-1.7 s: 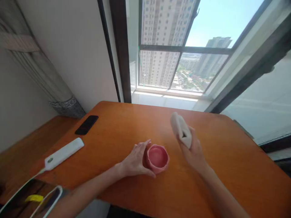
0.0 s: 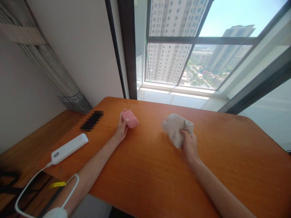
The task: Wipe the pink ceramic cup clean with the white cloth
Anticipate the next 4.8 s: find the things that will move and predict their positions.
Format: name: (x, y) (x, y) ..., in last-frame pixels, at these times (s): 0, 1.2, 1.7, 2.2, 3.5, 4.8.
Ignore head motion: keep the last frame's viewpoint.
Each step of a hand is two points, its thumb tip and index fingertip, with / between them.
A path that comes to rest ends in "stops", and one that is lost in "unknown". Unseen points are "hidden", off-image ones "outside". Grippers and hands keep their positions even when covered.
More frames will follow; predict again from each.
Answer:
pink ceramic cup: (130, 119) (116, 119) (116, 119) (117, 117) (168, 136) (167, 136)
white cloth: (177, 129) (105, 157) stops
left hand: (129, 117)/(127, 111) (139, 124)/(138, 114) (147, 129)/(146, 120) (125, 116)/(122, 112) (168, 148)/(169, 135) (152, 126)/(153, 116)
right hand: (181, 129)/(178, 130) (185, 132)/(184, 125) (190, 135)/(192, 129) stops

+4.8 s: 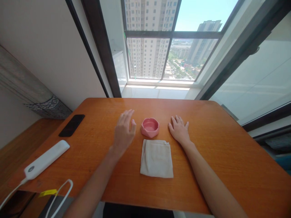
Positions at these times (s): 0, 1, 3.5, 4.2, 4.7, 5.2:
white cloth: (157, 159) (157, 159) (157, 159) (157, 159) (157, 159) (177, 132)
left hand: (132, 121)/(133, 111) (128, 120)/(126, 114) (82, 119)/(75, 114) (147, 140)/(147, 116) (150, 137)/(147, 116) (138, 119)/(147, 119)

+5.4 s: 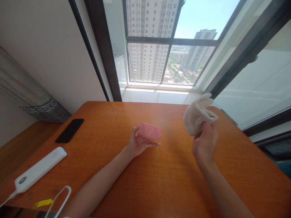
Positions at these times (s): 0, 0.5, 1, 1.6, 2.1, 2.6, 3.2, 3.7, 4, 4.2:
pink ceramic cup: (149, 132) (143, 130) (142, 133) stops
white cloth: (198, 114) (146, 136) (152, 136) (150, 138) (151, 136) (153, 136) (149, 138) (152, 136) stops
left hand: (139, 125)/(151, 127) (139, 127)/(142, 121) (141, 134)/(140, 121) stops
right hand: (200, 122)/(192, 113) (142, 141)/(147, 142) (147, 140)/(151, 142) (149, 144)/(153, 145) (148, 141)/(152, 143) (150, 137)/(150, 138) (147, 144)/(151, 147) (149, 139)/(150, 141) (146, 142)/(151, 145) (149, 138)/(150, 141)

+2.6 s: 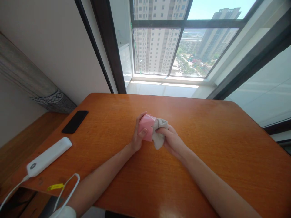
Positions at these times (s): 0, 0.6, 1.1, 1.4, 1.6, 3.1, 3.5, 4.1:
right hand: (155, 132)/(155, 133) (152, 140)/(157, 143) (154, 134)/(155, 137) (151, 138)/(156, 141) (154, 134)/(155, 136) stops

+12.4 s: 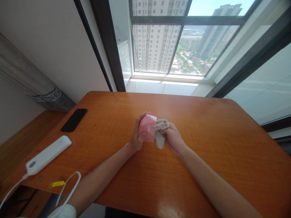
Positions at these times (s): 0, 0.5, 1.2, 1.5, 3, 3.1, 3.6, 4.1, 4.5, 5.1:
pink ceramic cup: hidden (148, 127) (147, 128) (147, 128) (148, 125) (150, 127) (156, 133) (161, 138) (160, 136) (162, 134)
white cloth: (161, 131) (158, 136) (159, 135) (156, 138) (160, 125) (160, 130) (165, 129) (165, 125) (168, 125) hidden
right hand: (154, 131)/(155, 131) (153, 135)/(156, 141) (153, 136)/(153, 137) (152, 138)/(153, 141) (158, 129)/(153, 127) (161, 127)/(156, 126) (162, 125)/(162, 128) (164, 121)/(158, 128) (168, 120)/(164, 126) (165, 120)/(161, 123)

